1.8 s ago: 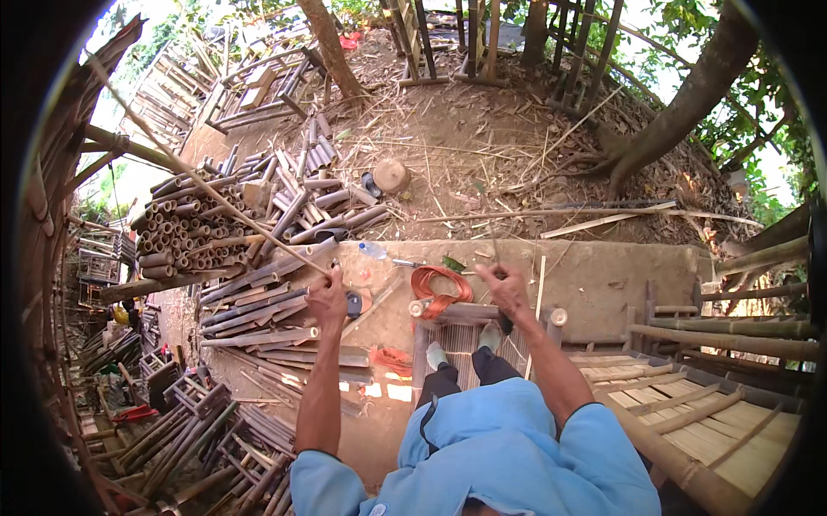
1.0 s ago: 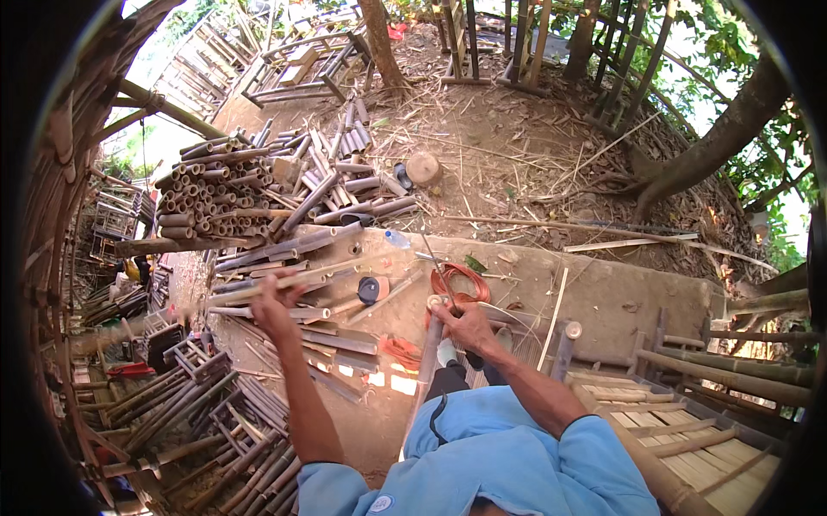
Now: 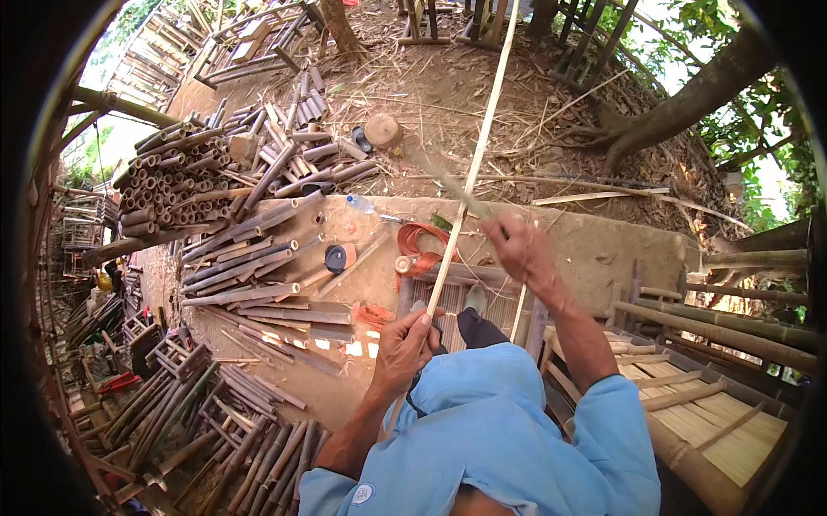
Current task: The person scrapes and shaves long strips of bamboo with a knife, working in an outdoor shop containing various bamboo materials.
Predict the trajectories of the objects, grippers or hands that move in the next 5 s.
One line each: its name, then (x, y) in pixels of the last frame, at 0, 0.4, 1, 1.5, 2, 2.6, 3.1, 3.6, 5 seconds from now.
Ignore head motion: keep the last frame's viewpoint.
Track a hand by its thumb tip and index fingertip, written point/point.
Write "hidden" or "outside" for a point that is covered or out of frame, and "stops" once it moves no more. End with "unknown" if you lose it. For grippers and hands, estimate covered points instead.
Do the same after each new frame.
long pale bamboo strip: (452, 243) (453, 237) (471, 245) (516, 253) (448, 229) (455, 235) (459, 242) (449, 235) (448, 248)
large knife with black handle: (473, 206) (462, 248) (517, 199) (589, 142) (441, 293) (456, 271) (460, 274) (455, 284) (452, 219)
left hand: (426, 316)/(443, 314) (430, 308)/(445, 309) (424, 347)/(439, 351) (400, 426)/(398, 432) (423, 312)/(430, 307) (418, 337)/(425, 340) (411, 357)/(416, 354) (401, 356)/(407, 350) (427, 283)/(445, 287)
right hand: (481, 225)/(502, 238) (465, 263)/(497, 265) (521, 214)/(540, 228) (603, 163)/(614, 194) (451, 307)/(485, 299) (464, 285)/(496, 282) (476, 277)/(503, 283) (465, 299)/(496, 295) (444, 245)/(448, 257)

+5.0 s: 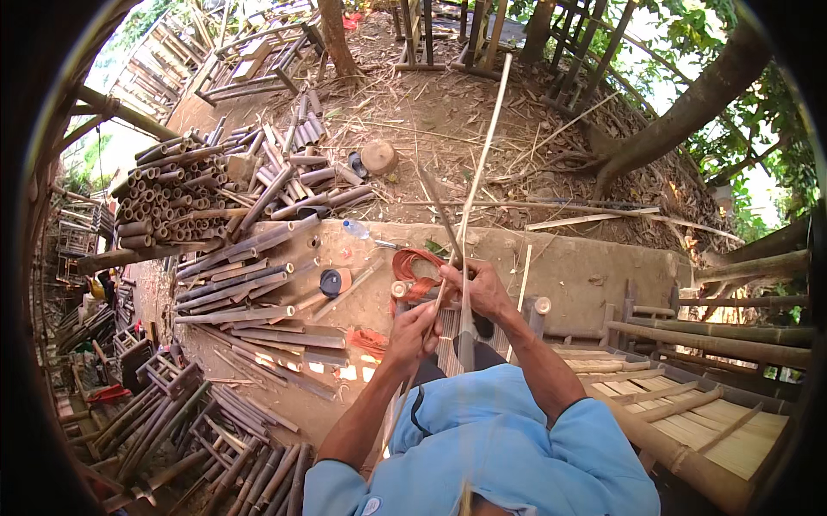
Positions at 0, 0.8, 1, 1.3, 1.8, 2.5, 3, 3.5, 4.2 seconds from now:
long pale bamboo strip: (448, 271) (445, 264) (446, 262) (449, 268) (458, 281) (455, 273) (470, 277) (484, 298) (466, 271)
large knife with black handle: (452, 243) (449, 280) (450, 282) (465, 251) (491, 237) (515, 209) (484, 267) (621, 221) (460, 292)
left hand: (429, 304)/(446, 309) (416, 330)/(433, 334) (415, 329)/(432, 334) (416, 337)/(431, 344) (407, 370)/(422, 379) (419, 357)/(435, 360) (428, 359)/(441, 364) (381, 438)/(392, 440) (439, 318)/(452, 322)
right hand: (445, 267)/(449, 279) (462, 291)/(479, 283) (465, 283)/(492, 288) (476, 264)/(493, 275) (495, 257)/(519, 265) (526, 229)/(535, 244) (498, 279)/(521, 284) (617, 184)/(612, 221) (472, 303)/(496, 304)

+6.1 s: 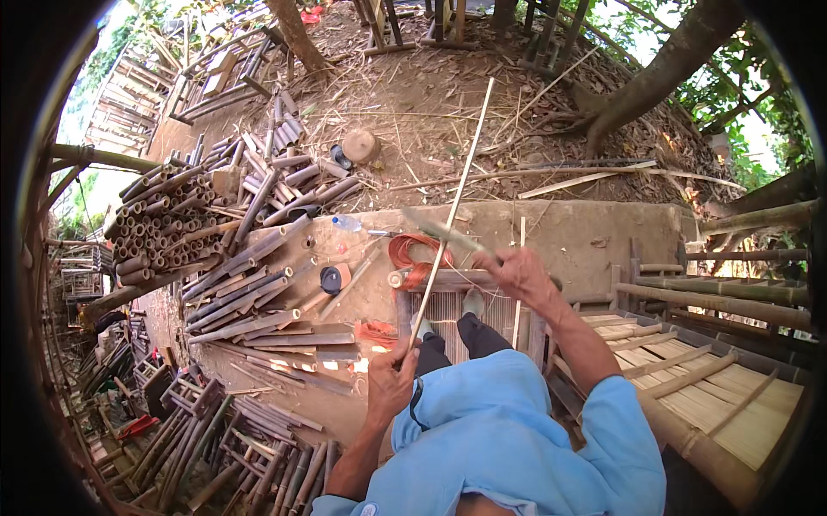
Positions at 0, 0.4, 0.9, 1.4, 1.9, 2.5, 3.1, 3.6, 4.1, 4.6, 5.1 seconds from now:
long pale bamboo strip: (435, 268) (432, 287) (449, 304) (435, 279) (435, 283) (447, 296) (426, 290) (429, 309) (440, 330) (396, 370) (351, 386)
large knife with black handle: (468, 245) (460, 272) (600, 185) (447, 280) (462, 252) (502, 208) (458, 259) (485, 230) (503, 249) (442, 279) (447, 320)
left hand: (415, 351)/(418, 340) (399, 382)/(402, 373) (367, 429)/(369, 422) (424, 339)/(432, 339) (422, 350)/(431, 346) (395, 406)/(404, 408) (409, 358)/(411, 360) (404, 374)/(407, 382) (363, 430)/(364, 442) (403, 368)/(401, 353) (372, 361)/(371, 353)
right hand: (468, 282)/(489, 286) (476, 273)/(504, 281) (570, 167)/(582, 199) (461, 288)/(493, 290) (463, 281)/(491, 281) (510, 223)/(534, 239) (470, 270)/(500, 275) (476, 280)/(499, 274) (490, 238)/(492, 254) (429, 300)/(432, 314) (439, 336)/(447, 316)

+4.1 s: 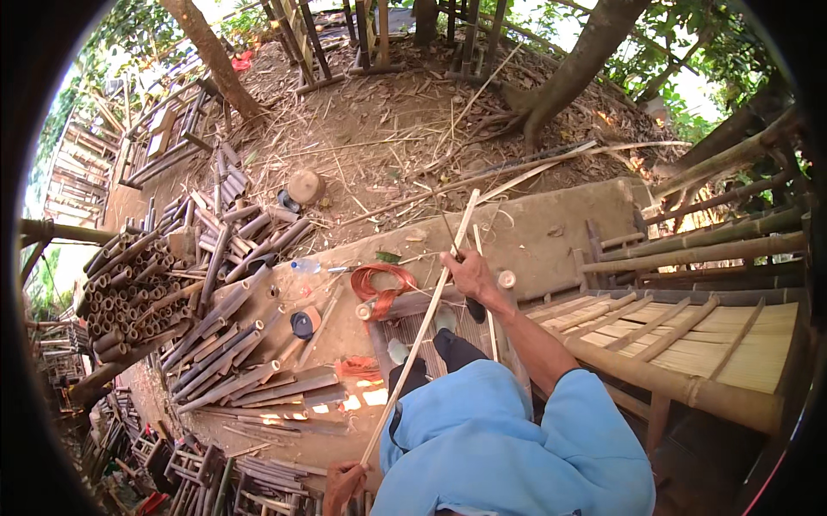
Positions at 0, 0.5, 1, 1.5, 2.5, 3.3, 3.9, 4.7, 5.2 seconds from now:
long pale bamboo strip: (415, 348) (381, 397) (342, 422) (352, 391) (374, 381) (388, 366) (384, 365) (370, 364) (368, 444)
large knife with black handle: (459, 258) (406, 300) (419, 338) (401, 283) (363, 298) (370, 332) (363, 291) (393, 262) (369, 358)
left hand: (365, 462)/(369, 473) (387, 394)/(383, 379) (357, 393)/(354, 385) (356, 376)/(348, 367) (375, 368)/(364, 358) (391, 366)/(379, 359) (386, 360)/(376, 357) (371, 366)/(364, 361) (373, 387)/(373, 385)
right hand: (443, 250)/(449, 264) (397, 322)/(404, 336) (416, 355)/(419, 334) (417, 295)/(410, 281) (383, 297)/(381, 288) (382, 304)/(376, 298) (383, 293)/(381, 286) (391, 265)/(392, 260) (384, 340)/(376, 330)

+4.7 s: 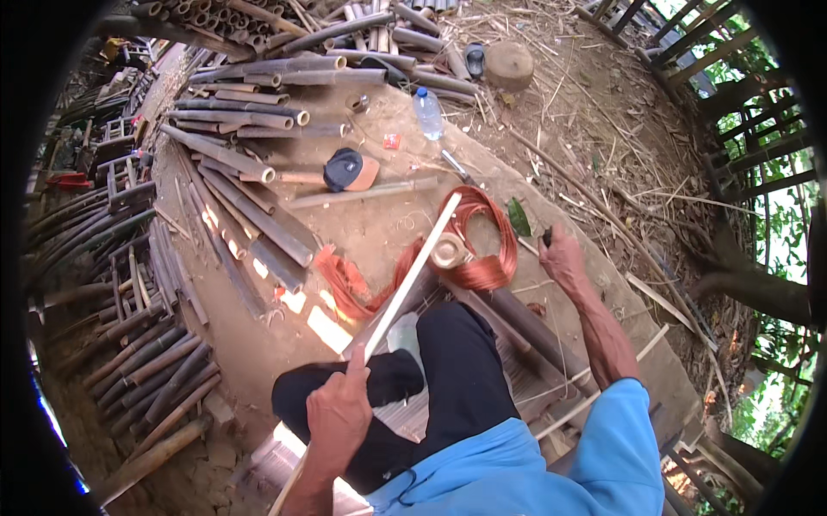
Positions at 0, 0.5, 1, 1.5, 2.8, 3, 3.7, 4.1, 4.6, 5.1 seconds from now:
long pale bamboo strip: (362, 361) (225, 502) (229, 508) outside outside outside (406, 495) (407, 486) stops
large knife with black handle: (543, 240) (381, 399) (422, 379) (106, 474) outside outside (324, 479) stops
left hand: (359, 368)/(356, 342) (327, 481)/(329, 468) outside outside outside outside (401, 493)/(402, 498) (386, 495)/(390, 497) stops
right hand: (537, 240)/(545, 236) (467, 417)/(484, 386) (547, 480)/(573, 461) unknown

